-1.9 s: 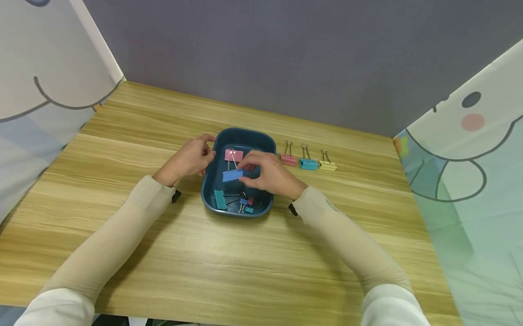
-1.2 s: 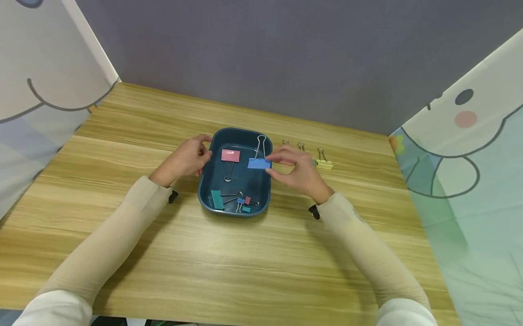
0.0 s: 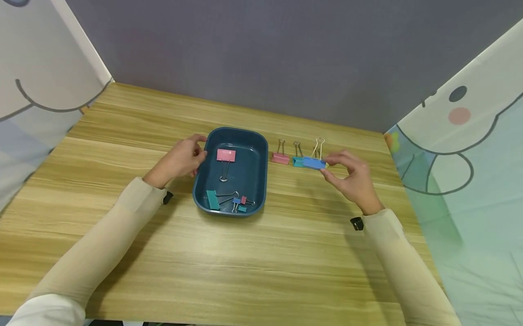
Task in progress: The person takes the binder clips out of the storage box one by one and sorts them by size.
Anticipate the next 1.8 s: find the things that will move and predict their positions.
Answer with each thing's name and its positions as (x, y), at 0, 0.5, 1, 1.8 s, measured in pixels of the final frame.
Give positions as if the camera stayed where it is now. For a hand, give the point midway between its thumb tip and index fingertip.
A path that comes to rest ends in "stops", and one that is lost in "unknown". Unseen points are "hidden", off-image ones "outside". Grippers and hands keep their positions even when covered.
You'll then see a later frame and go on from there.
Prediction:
large blue binder clip: (314, 163) (304, 176) (286, 189) (275, 186)
right hand: (325, 168) (314, 182) (293, 193) (283, 190)

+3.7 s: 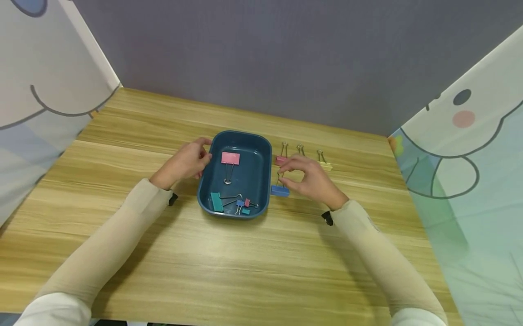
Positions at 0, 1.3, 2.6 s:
right hand: (279, 178) (236, 156) (228, 155)

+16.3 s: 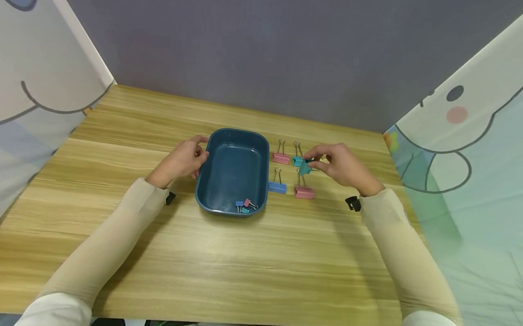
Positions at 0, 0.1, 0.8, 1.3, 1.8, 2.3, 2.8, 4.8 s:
large teal binder clip: hidden (311, 170) (328, 192) (327, 195) (327, 194) (326, 195) (324, 194) hidden

